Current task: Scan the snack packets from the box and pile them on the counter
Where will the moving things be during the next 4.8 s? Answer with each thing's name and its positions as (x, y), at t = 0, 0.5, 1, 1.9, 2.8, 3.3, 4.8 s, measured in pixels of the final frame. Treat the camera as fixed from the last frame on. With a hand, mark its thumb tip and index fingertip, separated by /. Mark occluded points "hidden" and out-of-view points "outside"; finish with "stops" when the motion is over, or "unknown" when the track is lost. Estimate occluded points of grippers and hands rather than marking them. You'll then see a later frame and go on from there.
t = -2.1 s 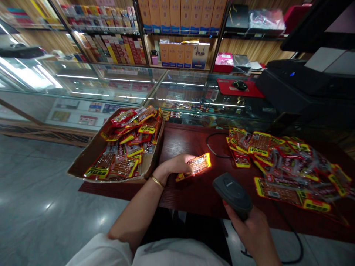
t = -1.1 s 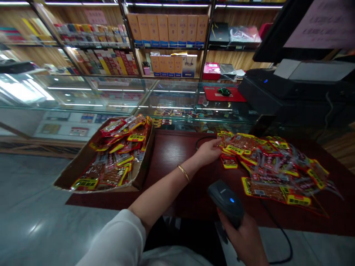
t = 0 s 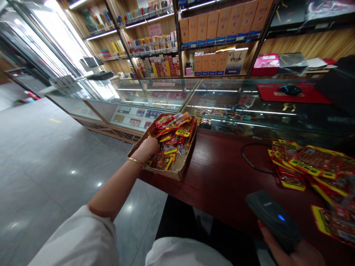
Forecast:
black handheld barcode scanner: hidden (290, 223) (288, 222) (283, 216) (255, 207) (254, 203) (298, 229)
small clear snack packet: hidden (200, 144) (233, 163) (231, 164) (227, 163) (228, 164) hidden
left hand: (159, 146)/(156, 146) (185, 148)/(190, 141) (221, 161)/(229, 160) (227, 161)/(232, 163) (226, 160)/(233, 161) (227, 161)/(233, 162) (257, 158)/(268, 154)

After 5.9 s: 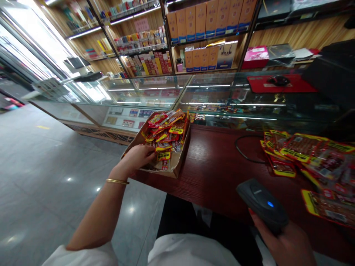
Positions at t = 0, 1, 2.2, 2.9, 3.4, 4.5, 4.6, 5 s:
black handheld barcode scanner: (263, 204) (269, 203) (272, 207) (292, 220) (262, 209) (278, 212) (279, 210) (275, 212)
yellow-edged snack packet: (150, 157) (221, 170) (223, 169) (300, 191) stops
yellow-edged snack packet: (144, 154) (144, 154) (144, 154) (144, 154) (140, 156) (146, 137) (151, 131) (222, 170)
left hand: (156, 154)/(156, 156) (230, 170)/(235, 159) (232, 164)/(233, 157) (213, 160)/(216, 156) (149, 166)/(148, 157) (147, 143)/(144, 141) (157, 141)/(156, 139) (229, 173)/(235, 170)
right hand: (252, 217)/(252, 211) (260, 213)/(258, 208) (267, 215)/(263, 210) (276, 226)/(276, 225) (255, 224)/(252, 219) (267, 224)/(268, 218) (266, 221)/(268, 217) (266, 222)/(264, 216)

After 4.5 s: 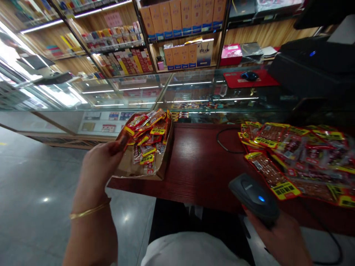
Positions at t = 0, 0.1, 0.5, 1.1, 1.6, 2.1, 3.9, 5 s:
black handheld barcode scanner: (255, 197) (255, 195) (251, 198) (242, 191) (247, 194) (282, 209) (247, 192) (253, 190)
yellow-edged snack packet: (122, 142) (124, 136) (205, 166) (206, 164) (206, 164) (267, 165) (270, 171) (270, 171)
yellow-edged snack packet: hidden hidden hidden hidden hidden hidden (140, 142) (195, 142)
left hand: (124, 149)/(121, 147) (132, 146)/(132, 144) (211, 168)/(217, 164) (205, 172)/(213, 152) (205, 171)/(212, 154) (261, 165)/(267, 154) (145, 160)/(153, 150) (193, 151)/(191, 126)
right hand: (246, 209)/(247, 204) (245, 207)/(247, 203) (245, 208)/(243, 203) (235, 202)/(234, 198) (238, 205)/(238, 200) (267, 218)/(263, 213) (240, 204)/(240, 203) (245, 200)/(245, 194)

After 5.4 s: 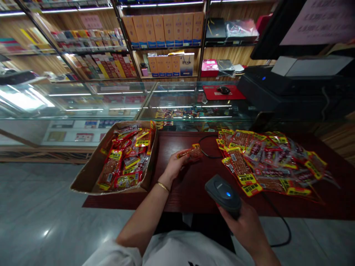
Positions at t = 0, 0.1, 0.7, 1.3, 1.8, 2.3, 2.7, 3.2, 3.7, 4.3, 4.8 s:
black handheld barcode scanner: (224, 194) (220, 192) (219, 190) (215, 192) (221, 194) (223, 197) (226, 196) (224, 197) (223, 196) (219, 195) (217, 196)
yellow-edged snack packet: (188, 153) (188, 152) (192, 154) (190, 154) (244, 143) (250, 146) stops
yellow-edged snack packet: (110, 169) (110, 169) (110, 169) (110, 169) (110, 169) (110, 169) (109, 169) (176, 166) (193, 159) (189, 161) (188, 160)
left hand: (191, 154)/(191, 149) (190, 154)/(190, 148) (191, 155)/(193, 148) (189, 154)/(191, 148) (236, 143)/(241, 141) (138, 150)/(140, 145) (117, 172)/(107, 156) (181, 160)/(180, 152) (193, 163)/(193, 149) (190, 163)/(196, 157) (189, 162)/(194, 157)
right hand: (220, 204)/(218, 197) (217, 202)/(216, 197) (214, 201)/(213, 196) (213, 201)/(213, 194) (215, 201)/(214, 197) (216, 209)/(216, 208) (217, 209)/(216, 207) (215, 205)/(215, 203) (215, 204)/(215, 205) (214, 205)/(212, 201) (214, 205)/(212, 200)

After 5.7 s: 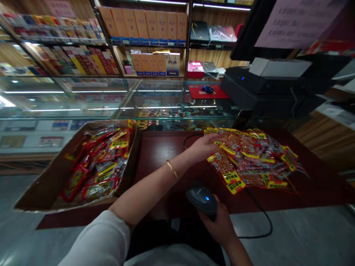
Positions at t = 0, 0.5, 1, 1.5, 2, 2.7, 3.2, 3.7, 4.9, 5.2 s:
black handheld barcode scanner: (202, 199) (212, 201) (211, 201) (209, 199) (209, 199) (209, 197) (205, 195) (205, 195) (212, 199) (211, 199)
yellow-edged snack packet: (227, 141) (242, 147) (242, 147) (242, 147) (242, 147) (242, 147) (242, 147) hidden hidden hidden
red snack packet: (74, 183) (79, 180) (64, 170) (167, 159) (168, 162) (172, 159) (169, 160) (233, 140) (243, 149) (243, 149)
red snack packet: hidden hidden hidden hidden hidden hidden hidden hidden (86, 165) (78, 164)
left hand: (222, 149)/(228, 138) (90, 175)/(81, 170) (78, 171)/(81, 160) (171, 150)/(175, 150) (170, 154)/(175, 152) (174, 151)/(179, 149) (170, 151)/(175, 150) (226, 136)/(230, 135) (91, 169)/(90, 160) (79, 166)/(81, 156)
right hand: (201, 208)/(198, 202) (204, 215)/(205, 211) (204, 214)/(205, 210) (201, 209)/(201, 208) (202, 210)/(202, 210) (201, 207)/(202, 210) (201, 205)/(198, 202) (201, 206)/(200, 197) (205, 213)/(203, 210) (203, 212)/(203, 209)

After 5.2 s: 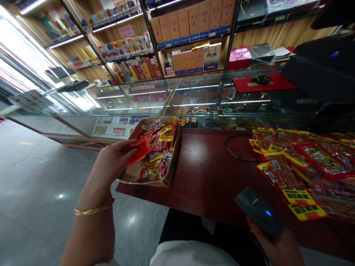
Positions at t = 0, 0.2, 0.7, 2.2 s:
black handheld barcode scanner: (260, 211) (258, 210) (258, 208) (253, 201)
red snack packet: (139, 150) (188, 152) (209, 151) (241, 148)
left hand: (140, 152)/(140, 144) (182, 153)/(182, 140) (213, 149)/(215, 151) (246, 150)/(246, 146)
right hand: (249, 222)/(248, 219) (249, 221)/(247, 218) (249, 218)/(246, 217) (248, 213)/(245, 207)

